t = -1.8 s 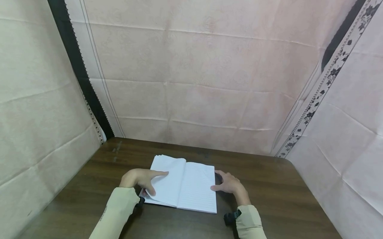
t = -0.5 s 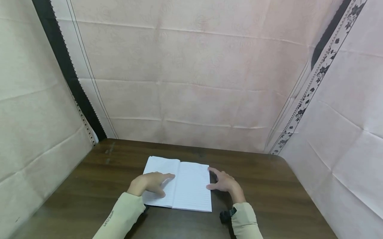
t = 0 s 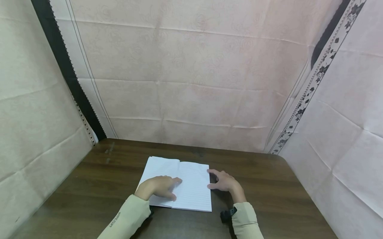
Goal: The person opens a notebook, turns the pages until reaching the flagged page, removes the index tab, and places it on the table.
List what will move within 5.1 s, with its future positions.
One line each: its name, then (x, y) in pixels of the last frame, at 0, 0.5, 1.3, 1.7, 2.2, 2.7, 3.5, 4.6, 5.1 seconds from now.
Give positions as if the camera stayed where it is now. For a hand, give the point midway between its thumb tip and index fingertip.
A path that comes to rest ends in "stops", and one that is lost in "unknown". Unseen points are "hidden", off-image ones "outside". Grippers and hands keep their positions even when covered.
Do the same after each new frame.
left hand: (177, 191) (186, 198) (190, 200) (190, 198) (191, 187) (191, 179) (171, 187) (149, 193) (150, 190)

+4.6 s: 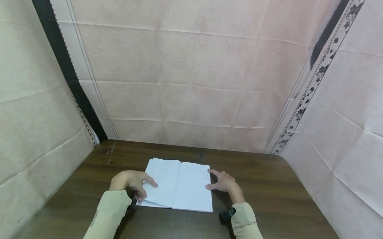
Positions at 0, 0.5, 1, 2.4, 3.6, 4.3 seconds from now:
left hand: (149, 193) (150, 190) (166, 189) (190, 201) (193, 201) (193, 192)

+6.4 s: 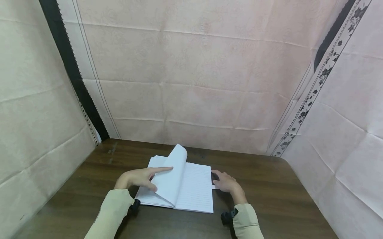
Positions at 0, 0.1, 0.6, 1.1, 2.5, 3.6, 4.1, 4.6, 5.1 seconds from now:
left hand: (163, 179) (159, 182) (150, 188) (158, 187) (190, 200) (193, 198) (192, 182) (185, 174) (177, 172)

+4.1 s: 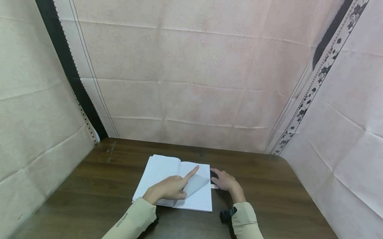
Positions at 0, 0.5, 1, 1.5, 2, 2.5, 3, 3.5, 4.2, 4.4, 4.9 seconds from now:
left hand: (190, 180) (183, 173) (176, 171) (162, 174) (157, 180) (151, 185) (152, 183) (168, 183) (187, 197) (190, 199) (191, 191)
right hand: (210, 174) (206, 178) (206, 180) (206, 181) (206, 180) (207, 180) (208, 178) (209, 177) stops

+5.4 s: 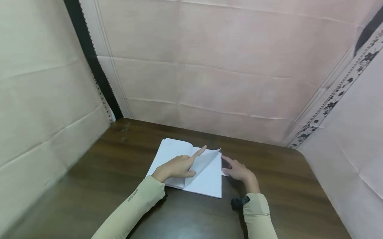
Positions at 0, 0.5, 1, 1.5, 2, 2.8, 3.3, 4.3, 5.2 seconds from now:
left hand: (199, 160) (192, 153) (180, 156) (168, 164) (164, 168) (166, 166) (183, 173) (198, 188) (201, 171)

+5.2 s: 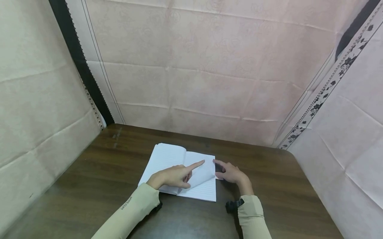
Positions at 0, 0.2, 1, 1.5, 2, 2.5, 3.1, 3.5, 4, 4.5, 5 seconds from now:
small pink and white index tab: (218, 178) (218, 178) (218, 178) (218, 178) (218, 178) (218, 178) (212, 176) (214, 176) (219, 172) (229, 173) (230, 172)
left hand: (196, 174) (195, 171) (184, 166) (172, 161) (160, 174) (157, 175) (160, 172) stops
right hand: (214, 167) (216, 165) (211, 170) (212, 170) (211, 171) (212, 174) (211, 177) (212, 175) (217, 171) (227, 173) (227, 173)

